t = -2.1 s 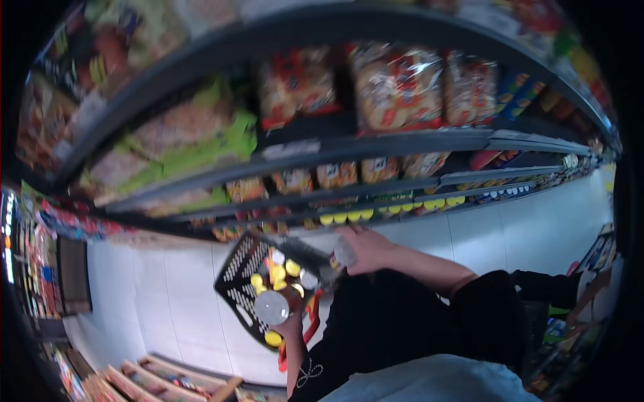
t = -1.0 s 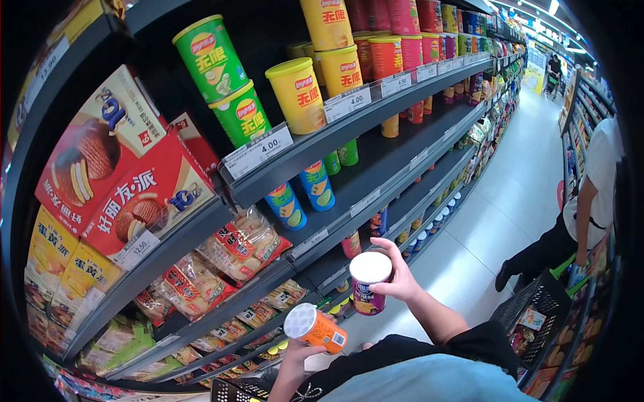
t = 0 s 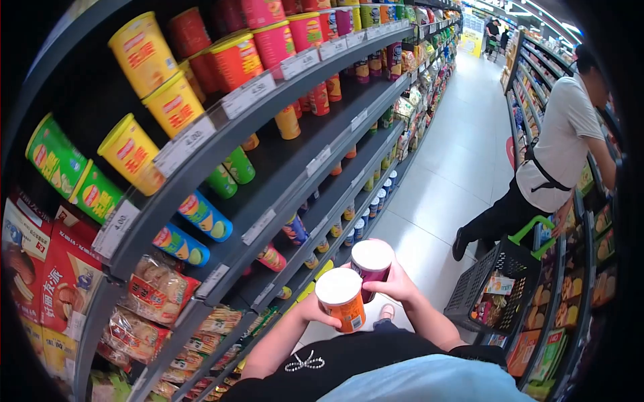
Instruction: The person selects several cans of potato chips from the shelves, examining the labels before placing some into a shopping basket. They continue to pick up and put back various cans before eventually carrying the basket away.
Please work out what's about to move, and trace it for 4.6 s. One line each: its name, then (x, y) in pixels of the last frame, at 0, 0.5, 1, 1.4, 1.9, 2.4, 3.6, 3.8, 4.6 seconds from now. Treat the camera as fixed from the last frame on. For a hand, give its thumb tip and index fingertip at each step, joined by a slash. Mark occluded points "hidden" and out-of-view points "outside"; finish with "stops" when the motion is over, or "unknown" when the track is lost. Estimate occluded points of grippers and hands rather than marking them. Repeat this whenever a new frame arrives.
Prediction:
short purple chip can: (370, 267) (443, 151) (377, 1) outside (326, 3) (318, 5) outside stops
short orange chip can: (342, 299) (405, 209) (387, 159) (379, 144) (384, 130) (383, 130) (394, 59) (401, 56) (407, 45)
left hand: (340, 327)/(351, 270) (412, 235)/(402, 198) (400, 179)/(386, 157) (393, 160)/(377, 144) (399, 143)/(379, 131) (397, 140)/(377, 131) (398, 58)/(382, 59) (408, 63)/(382, 57) (417, 66)/(390, 43)
right hand: (364, 289)/(371, 244) (451, 149)/(445, 131) outside outside outside outside (412, 69)/(391, 47) (413, 76)/(396, 50) (414, 58)/(400, 40)

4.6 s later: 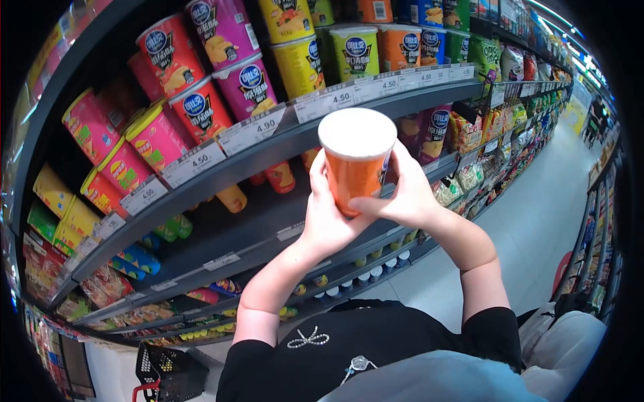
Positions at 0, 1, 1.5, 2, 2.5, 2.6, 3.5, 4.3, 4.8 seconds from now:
short orange chip can: (356, 161) (393, 10) (395, 9) (350, 2) hidden hidden hidden hidden hidden
black shopping basket with red handle: (171, 374) (171, 374) (171, 374) (171, 374) (171, 374) (171, 374) (141, 375) (148, 369) (159, 379)
left hand: (380, 209)/(327, 144) (332, 258)/(314, 223) (333, 260)/(317, 227) (323, 269)/(309, 243) (259, 322)/(251, 319) (246, 332)/(239, 331) (139, 391)/(131, 387) (141, 390)/(143, 391) (158, 399)/(156, 398)
right hand: (354, 205)/(366, 136) (389, 4)/outside (388, 4)/outside (400, 75)/(410, 44) (337, 303)/(321, 280) (337, 309)/(321, 288) (307, 345)/(314, 335) (303, 356)/(310, 351) (300, 357)/(307, 355)

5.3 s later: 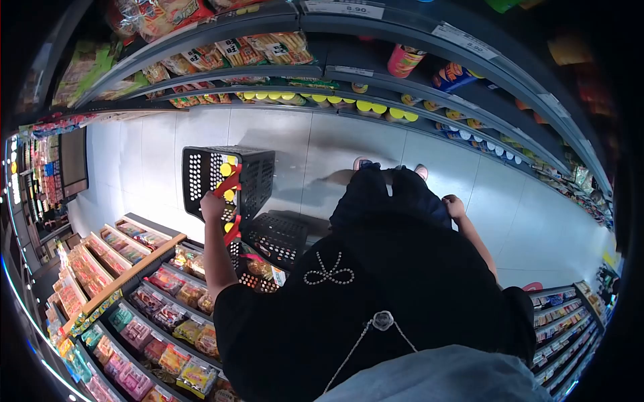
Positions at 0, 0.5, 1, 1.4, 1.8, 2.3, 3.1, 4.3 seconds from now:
black shopping basket with red handle: (227, 185) (261, 189) (313, 196) (362, 202) (385, 206) (404, 221) (416, 254) (453, 264)
left hand: (220, 196)/(216, 196) (254, 198)/(250, 199) (308, 196)/(300, 197) (362, 202)/(355, 204) (395, 206)/(386, 210) (430, 219)/(421, 220) (445, 257)/(436, 252) (478, 270)/(470, 264)
right hand: (444, 199)/(444, 200) (448, 200)/(446, 200) (464, 200)/(463, 200) (475, 209)/(477, 207) (484, 213)/(484, 212) (480, 219)/(480, 218) (475, 276)/(477, 273) (503, 262)/(503, 260)

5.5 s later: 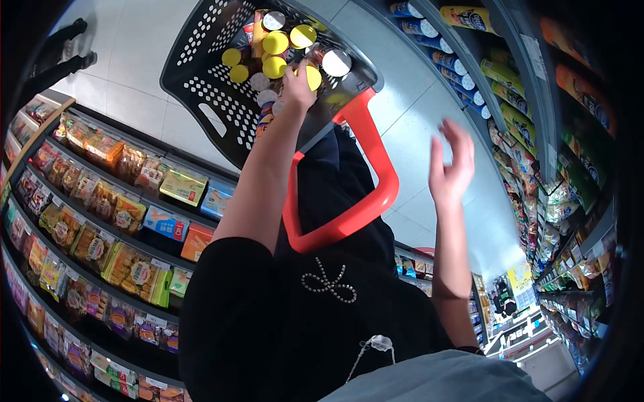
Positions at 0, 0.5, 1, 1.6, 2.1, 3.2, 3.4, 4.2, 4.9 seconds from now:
tall red chip can: (332, 61) (315, 54) (316, 52) (429, 142) (535, 289) hidden hidden hidden hidden
tall yellow chip can: (311, 77) (304, 73) (302, 74) (278, 114) (314, 160) (551, 285) (578, 258) hidden hidden
left hand: (313, 91)/(304, 61) (312, 89)/(307, 64) (307, 93)/(308, 72) (275, 138)/(240, 103) unknown
right hand: (436, 137)/(446, 122) (332, 71)/(322, 50) (327, 71)/(318, 53) (445, 191)/(484, 146) (537, 310)/(563, 307) unknown

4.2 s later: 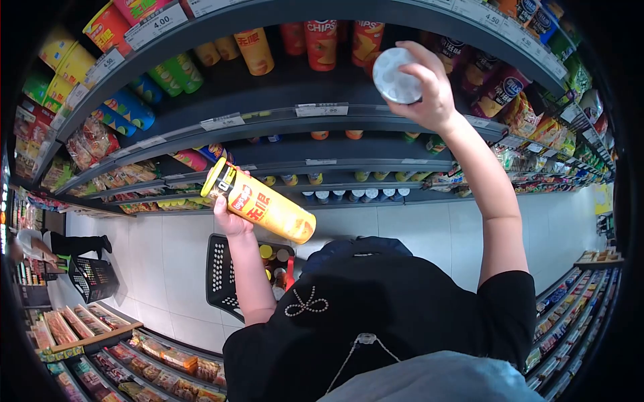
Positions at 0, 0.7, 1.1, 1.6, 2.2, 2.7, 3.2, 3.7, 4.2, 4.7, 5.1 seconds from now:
tall red chip can: (393, 74) (415, 56) (419, 60) stops
tall yellow chip can: (259, 202) (289, 187) (313, 178) (376, 162) (384, 159) (403, 139) (401, 153) (367, 153) (225, 74) (242, 67) (248, 64)
left hand: (216, 196)/(230, 168) (248, 182)/(252, 150) (266, 169)/(272, 133) (345, 119)/(368, 106) (351, 134)/(346, 116) (396, 209)/(375, 142) (389, 205)/(375, 161) (362, 205)/(343, 162) (266, 105)/(248, 82) (258, 101)/(253, 78) (263, 94)/(261, 73)
right hand: (391, 92)/(403, 64) (421, 18)/(427, 5) (428, 45)/(447, 23) (393, 193)/(381, 150) (385, 194)/(379, 160) (386, 185)/(390, 139) (389, 183)/(402, 144) (379, 196)/(393, 141) (380, 197)/(382, 156) (385, 195)/(384, 170) (390, 198)/(387, 176)

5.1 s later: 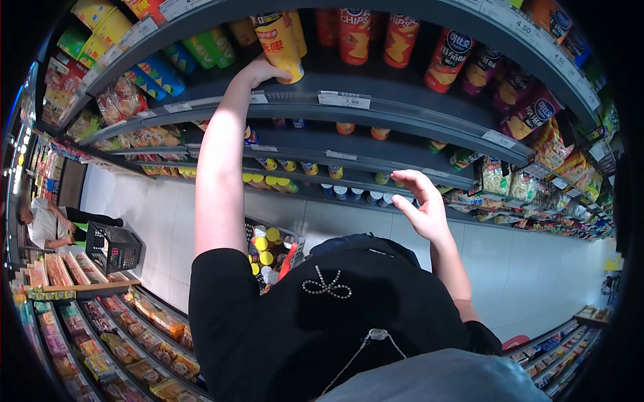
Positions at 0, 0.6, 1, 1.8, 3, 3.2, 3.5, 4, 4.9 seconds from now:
tall yellow chip can: (279, 46) (288, 56) hidden hidden hidden hidden hidden hidden hidden
tall blue chip can with yellow lid: hidden hidden (257, 294) (261, 297) (254, 293) (249, 297) (225, 306) (196, 280) (326, 231)
tall orange chip can: hidden hidden (277, 275) (277, 275) (271, 272) (270, 275) (246, 274) (248, 243) (423, 167)
left hand: (290, 77)/(292, 57) (294, 119)/(276, 107) (312, 269)/(305, 265) (267, 300)/(255, 292) (270, 301)/(259, 294) (263, 304)/(252, 297) (233, 313)/(217, 311) (188, 294)/(170, 291) (292, 239)/(272, 220)
right hand: (395, 199)/(396, 176) (386, 204)/(385, 184) (359, 235)/(351, 221) (281, 294)/(276, 283) (280, 282)/(271, 274) (278, 285)/(269, 272) (248, 280)/(245, 260) (268, 255)/(263, 221) (430, 187)/(445, 161)

